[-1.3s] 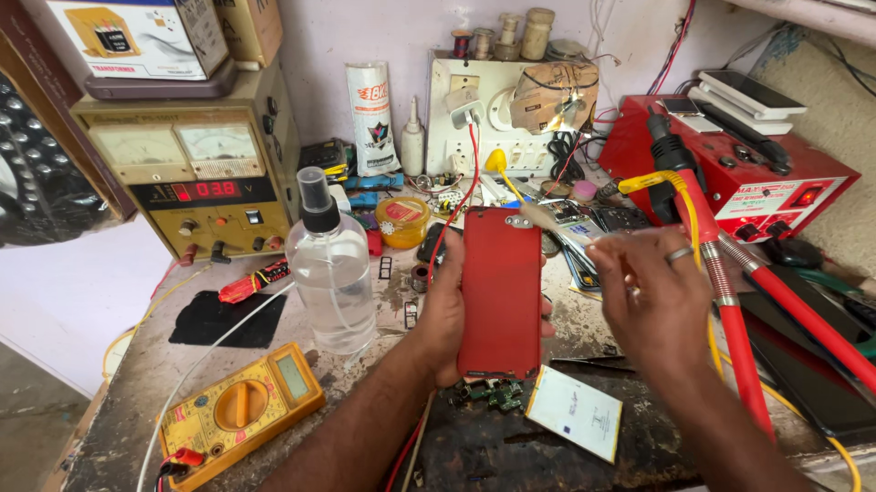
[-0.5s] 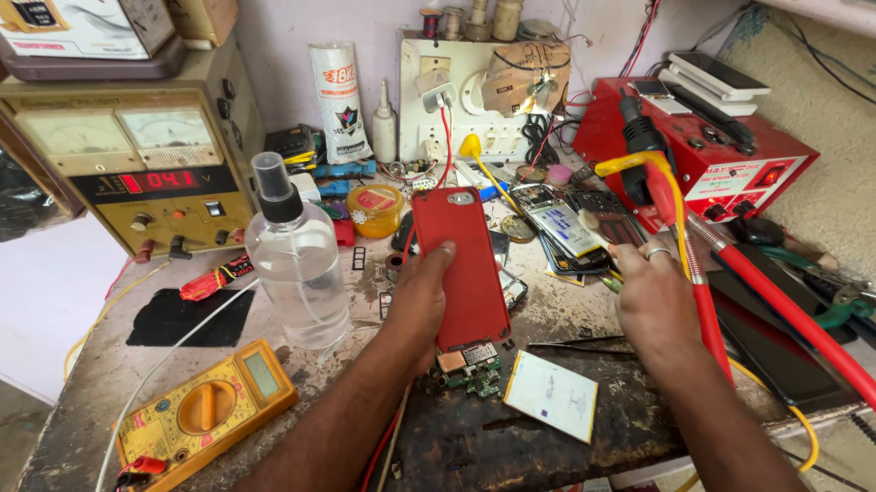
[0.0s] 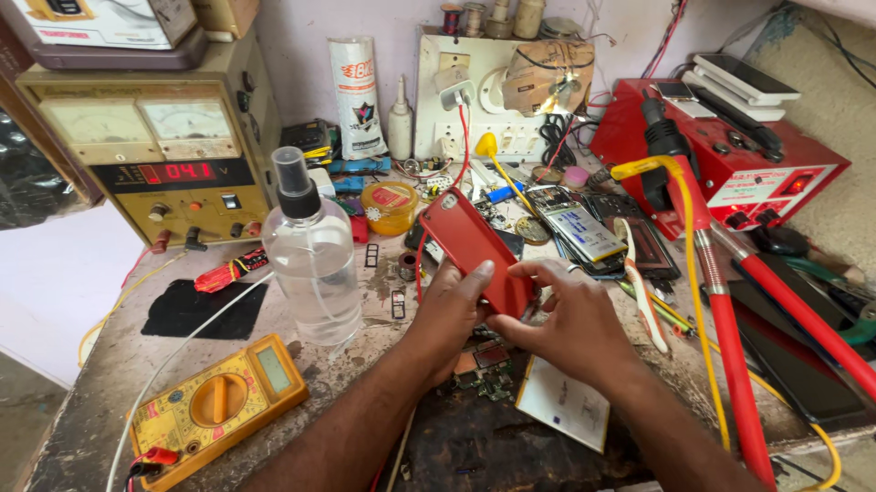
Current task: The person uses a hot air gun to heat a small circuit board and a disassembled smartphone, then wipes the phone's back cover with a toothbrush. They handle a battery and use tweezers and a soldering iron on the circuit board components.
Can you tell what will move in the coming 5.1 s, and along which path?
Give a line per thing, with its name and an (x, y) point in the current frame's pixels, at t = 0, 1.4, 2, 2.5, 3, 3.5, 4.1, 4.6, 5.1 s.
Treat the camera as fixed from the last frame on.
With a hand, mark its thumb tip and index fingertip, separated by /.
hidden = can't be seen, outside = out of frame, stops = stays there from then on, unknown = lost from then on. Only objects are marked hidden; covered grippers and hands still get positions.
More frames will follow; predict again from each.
red phone back cover: (476, 254) (522, 229) stops
white phone battery: (564, 405) (593, 400) (595, 341) (595, 341) (589, 322) stops
disassembled smartphone body: hidden (493, 281) (493, 258) (480, 258) stops
phone motherboard with copper patch: (479, 359) (479, 359) (479, 359) (479, 359) (479, 359) (479, 359) (479, 359) (497, 359) (499, 350)
left hand: (487, 264)/(495, 253) (465, 295)/(462, 295) (467, 280)/(474, 275) outside/(539, 462) outside/(514, 454) (505, 486)/(499, 424) (498, 435)/(479, 367) (491, 408)/(477, 361) (489, 384)/(481, 329)
right hand: (493, 330)/(520, 281) (592, 424)/(603, 388) (583, 357)/(609, 340) (581, 356)/(606, 333) (514, 416)/(516, 376) outside/(478, 479) (541, 371)/(537, 351) (527, 384)/(525, 360) (546, 359)/(543, 336)

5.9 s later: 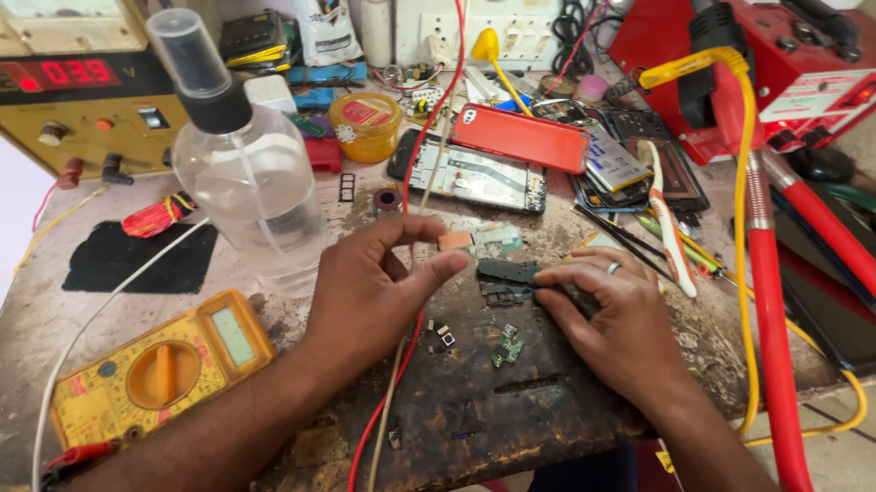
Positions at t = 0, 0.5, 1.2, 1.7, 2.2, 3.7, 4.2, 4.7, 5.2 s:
phone motherboard with copper patch: (479, 241) (454, 216) (460, 217) (464, 240) stops
small green circuit board: (508, 347) (508, 347) (508, 347) (508, 347) (508, 347) (508, 347) (508, 347) (508, 347) (503, 316)
narrow black speaker strip: (509, 272) (502, 269) (544, 228) (559, 239) stops
left hand: (459, 263)/(438, 235) (444, 247)/(427, 228) (447, 252)/(430, 231) (458, 267)/(439, 239) (468, 281)/(447, 243) (501, 366)/(506, 308) (464, 312)/(496, 284) (506, 361)/(507, 311) (488, 332)/(493, 325)
right hand: (540, 294)/(543, 274) (520, 287)/(521, 264) (540, 283)/(539, 249) (554, 317)/(550, 295) (587, 294)/(591, 283) (550, 314)/(555, 301) (560, 309)/(561, 299) (554, 313)/(557, 298) (551, 315)/(556, 302)

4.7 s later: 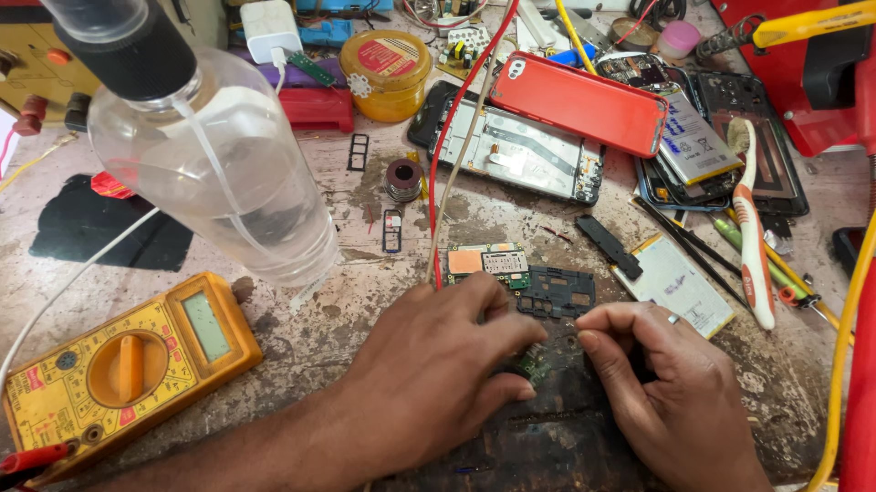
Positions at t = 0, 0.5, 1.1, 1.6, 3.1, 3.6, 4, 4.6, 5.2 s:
black tweezers: (688, 247) (688, 247) (688, 247) (688, 247) (459, 255) (453, 235) (452, 229) (454, 233) (456, 237)
left hand: (525, 400)/(535, 338) (509, 365)/(516, 356) (526, 396)/(514, 327) (505, 374)/(513, 330) (488, 288)/(492, 257) (466, 268)/(467, 242) (464, 266)/(463, 234) (468, 269)/(465, 237) (470, 278)/(465, 241)
right hand: (591, 339)/(596, 321) (587, 341)/(595, 325) (573, 376)/(564, 345) (650, 332)/(653, 309) (572, 379)/(567, 362) (577, 365)/(565, 338) (534, 371)/(559, 328) (584, 342)/(577, 314) (584, 340)/(579, 314)

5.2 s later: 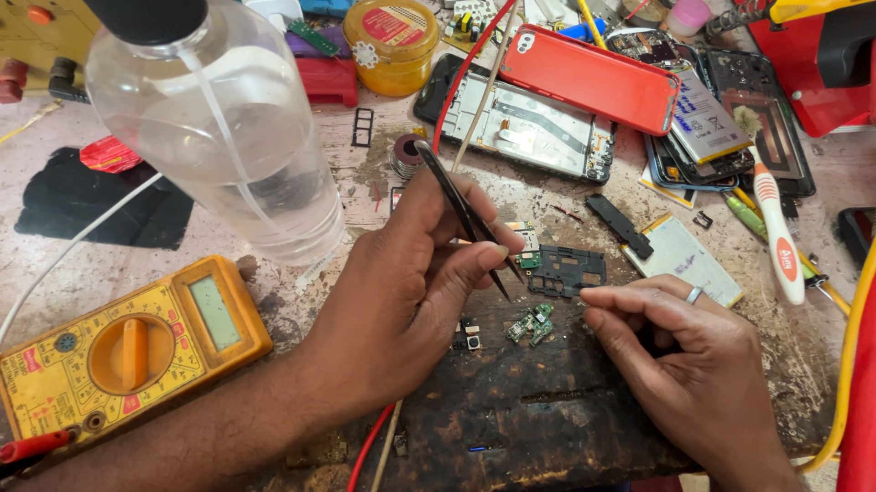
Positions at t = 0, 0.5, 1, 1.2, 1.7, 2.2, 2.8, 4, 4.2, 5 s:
red phone back cover: (590, 79) (590, 79) (590, 79) (590, 79) (590, 79) (590, 79) (641, 73) (508, 75) stops
small green circuit board: (530, 325) (524, 319) (518, 312) (515, 313) (524, 310) stops
black tweezers: (467, 213) (456, 200) (465, 216) (451, 208) (444, 210) (427, 187) (623, 110) (682, 200) (692, 215) (521, 130)
yellow soldering iron: (801, 8) (801, 8) (801, 8) (801, 8) outside outside outside outside outside outside
left hand: (489, 254)/(484, 214) (480, 236)/(467, 206) (485, 246)/(472, 215) (481, 239)/(467, 206) (486, 238)/(473, 210) (462, 228)/(467, 205) (579, 112)/(588, 109) (715, 123)/(645, 89) (749, 269)/(659, 205) (523, 199)/(549, 179)
right hand: (596, 318)/(592, 293) (534, 339)/(536, 313) (544, 328)/(543, 303) (538, 336)/(537, 316) outside outside outside outside outside outside

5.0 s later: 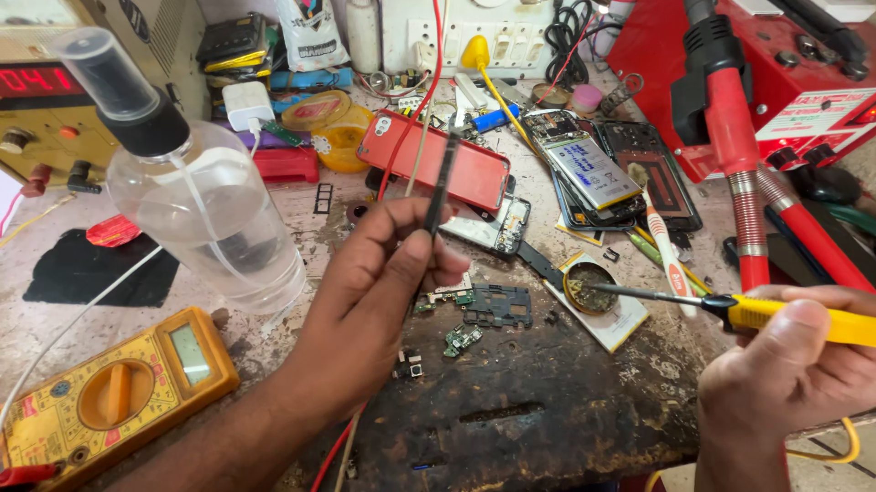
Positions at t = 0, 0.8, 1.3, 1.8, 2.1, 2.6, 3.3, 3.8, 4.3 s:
black tweezers: (439, 195) (379, 248) (397, 276) (403, 279) (399, 280) (402, 281) stops
yellow soldering iron: (760, 314) (724, 302) (688, 325) (609, 303) (603, 305) (601, 309) (562, 327) (564, 333) (542, 345)
left hand: (422, 243)/(443, 228) (416, 299)/(397, 249) (419, 315)/(418, 280) (422, 318)/(423, 295) (419, 314)/(421, 288) (421, 320)/(418, 285) (416, 328)/(413, 291) (417, 331)/(415, 297) (416, 334)/(411, 300)
right hand: (804, 310)/(774, 315) (782, 309)/(746, 315) (770, 318)/(725, 315) (697, 290)/(673, 300) (684, 294)/(670, 306) (679, 301)/(671, 312) (649, 320)/(645, 330) (627, 323)/(648, 317) (603, 344)/(632, 337)

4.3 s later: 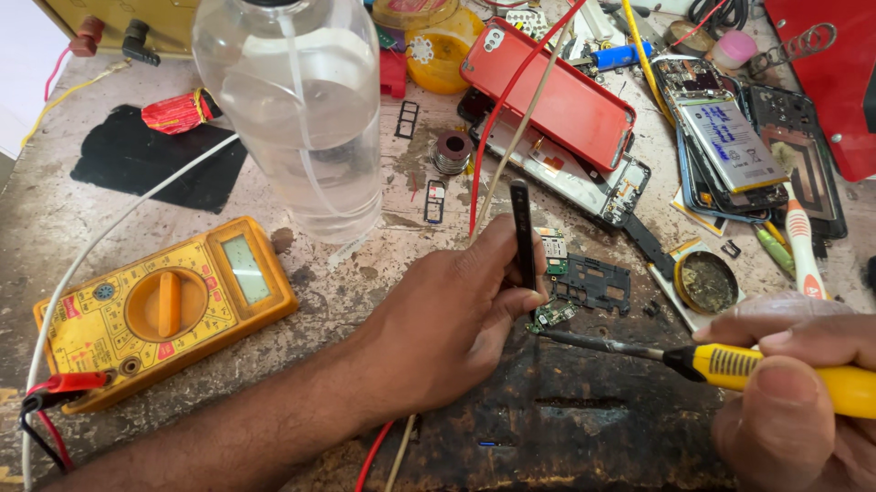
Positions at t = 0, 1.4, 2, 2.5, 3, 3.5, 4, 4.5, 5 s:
yellow soldering iron: (732, 366) (699, 392) (696, 393) (699, 390) (696, 400) (700, 404) (691, 402) (690, 403) (699, 393)
right hand: (762, 366)/(788, 362) (719, 403)/(755, 384) (710, 402)/(747, 383) (719, 406)/(751, 387) (708, 415)/(736, 378) (716, 420)/(741, 392) (689, 391)/(725, 380) (695, 401)/(733, 387) (721, 402)/(747, 391)

